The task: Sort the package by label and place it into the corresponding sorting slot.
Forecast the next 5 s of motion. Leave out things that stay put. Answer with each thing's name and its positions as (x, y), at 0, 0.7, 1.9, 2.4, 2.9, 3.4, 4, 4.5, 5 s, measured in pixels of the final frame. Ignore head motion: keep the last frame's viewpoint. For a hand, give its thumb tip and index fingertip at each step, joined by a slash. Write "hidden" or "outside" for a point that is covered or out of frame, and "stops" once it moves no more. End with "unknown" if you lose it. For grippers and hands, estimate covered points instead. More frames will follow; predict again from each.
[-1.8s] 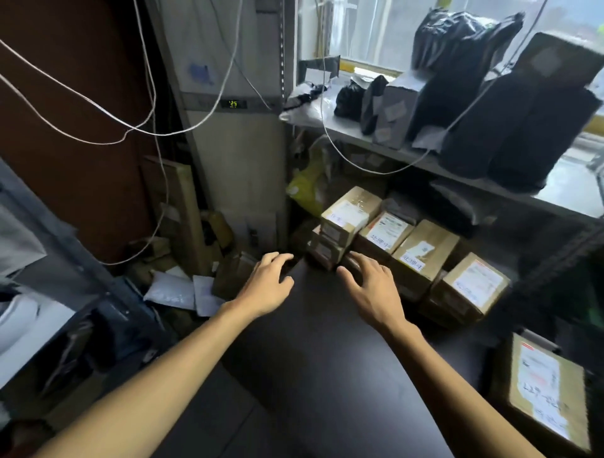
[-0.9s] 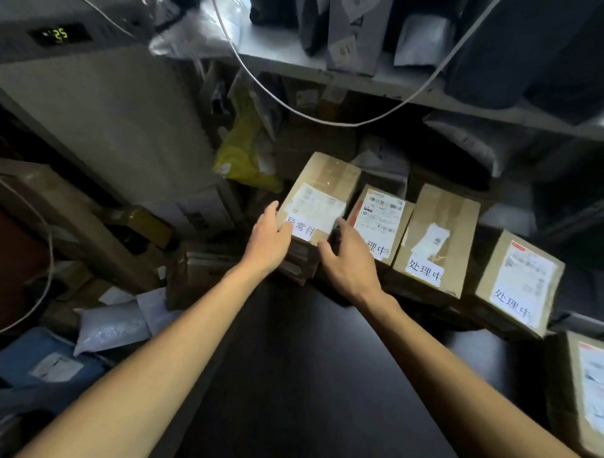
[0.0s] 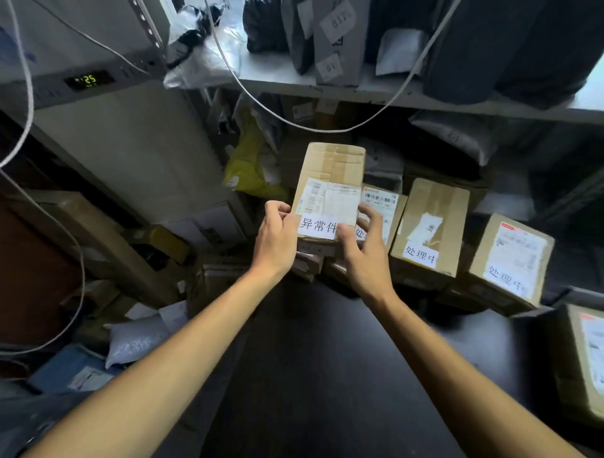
cardboard box labeled 异常件: (329, 194) outside hidden hidden hidden hidden hidden hidden hidden
left hand: (293, 213)/(291, 213) (598, 444)/(593, 419) outside outside unknown
right hand: (339, 223)/(356, 204) outside outside outside unknown

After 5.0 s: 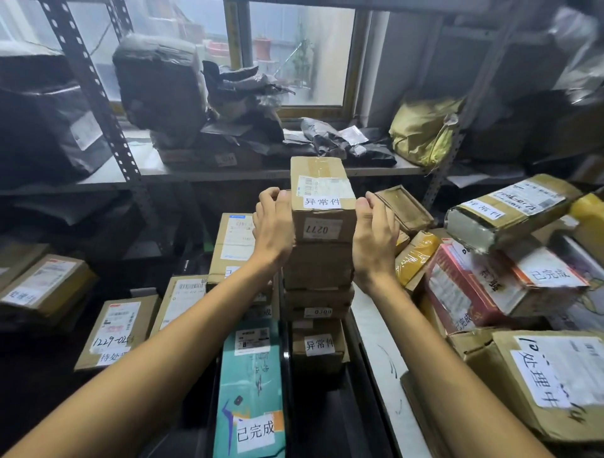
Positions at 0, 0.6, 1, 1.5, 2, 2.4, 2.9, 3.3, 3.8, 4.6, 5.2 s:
处理中 box with red-logo shipping label: (45, 284) (45, 284) (45, 284) (45, 284) (45, 284) (53, 281) (60, 279) (48, 276) (31, 257) (65, 307) (116, 346)
left hand: (281, 192)/(286, 193) (151, 286)/(152, 257) outside outside outside (1, 277)/(15, 268) (23, 278)/(37, 269) (15, 272)/(29, 263) (2, 245)/(11, 241) (34, 301)/(50, 282) (82, 330)/(96, 320)
right hand: (365, 200)/(364, 192) (207, 284)/(207, 248) outside outside outside (43, 281)/(80, 268) (37, 284)/(85, 274) (35, 281)/(75, 269) (38, 262)/(62, 245) (71, 318)/(113, 291) (117, 363)/(158, 337)

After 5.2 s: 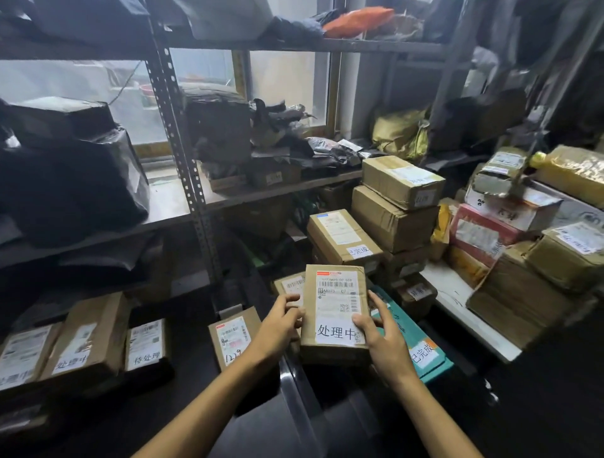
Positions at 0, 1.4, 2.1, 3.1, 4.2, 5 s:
处理中 box with red-logo shipping label: (335, 309) (298, 286) (292, 274) stops
left hand: (299, 308)/(305, 299) (287, 283)/(276, 273) (279, 275)/(265, 261) (158, 286)/(162, 267) outside (38, 353)/(48, 341)
right hand: (353, 314)/(366, 290) (313, 282)/(317, 267) (297, 266)/(301, 249) (195, 266)/(185, 270) outside (85, 326)/(86, 319)

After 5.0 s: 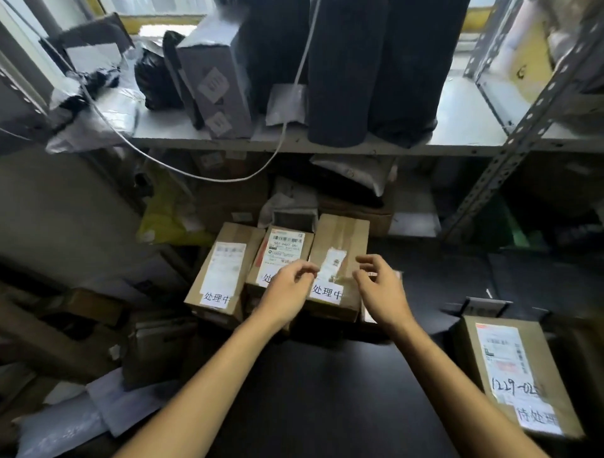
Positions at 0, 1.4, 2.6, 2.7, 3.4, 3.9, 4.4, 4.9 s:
small box labeled 待处理 with barcode: (370, 310) (399, 305) (423, 284) (431, 283) (519, 365) outside outside (580, 379)
left hand: (308, 274)/(322, 269) (416, 278)/(415, 252) (426, 290)/(400, 259) (433, 290)/(406, 255) (510, 345)/(479, 298) outside outside (586, 401)/(569, 356)
right hand: (358, 268)/(355, 257) (402, 301)/(415, 306) (397, 307)/(465, 274) (403, 307)/(475, 276) (583, 390)/(586, 364) outside outside outside

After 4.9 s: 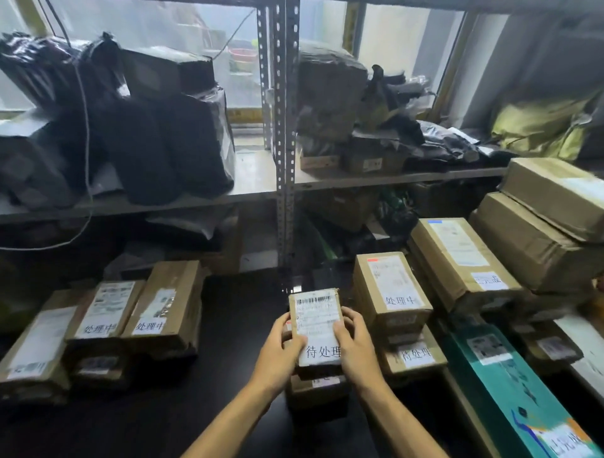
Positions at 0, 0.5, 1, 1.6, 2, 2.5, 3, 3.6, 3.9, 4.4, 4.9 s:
long 处理中 box with torn label: (165, 303) (165, 303) (165, 303) (165, 303) (165, 303) (165, 303) (165, 303) (165, 303) (165, 303) (165, 303) (175, 292)
left hand: (302, 337)/(297, 312) (299, 335)/(296, 311) (299, 332)/(301, 311) (302, 332)/(301, 313) (301, 313)/(293, 294) (218, 318)/(228, 305) (10, 450)/(50, 415) outside outside/(10, 362) (133, 306)/(143, 293) (165, 313)/(172, 287)
right hand: (336, 321)/(337, 308) (322, 316)/(324, 311) (323, 313)/(323, 306) (322, 325)/(325, 309) (314, 307)/(323, 286) (258, 297)/(249, 294) (69, 385)/(59, 387) outside (39, 350)/(36, 349) (159, 301)/(176, 288) (172, 307)/(200, 284)

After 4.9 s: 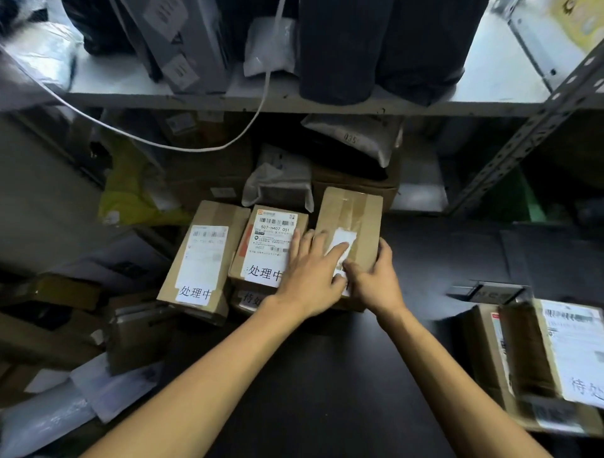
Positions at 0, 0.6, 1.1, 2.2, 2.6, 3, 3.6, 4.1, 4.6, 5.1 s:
long 处理中 box with torn label: (346, 242) (396, 227) outside hidden outside outside outside outside outside outside
left hand: (341, 272)/(346, 236) (388, 276)/(401, 239) outside unknown
right hand: (345, 262)/(375, 235) (399, 255)/(443, 219) outside unknown

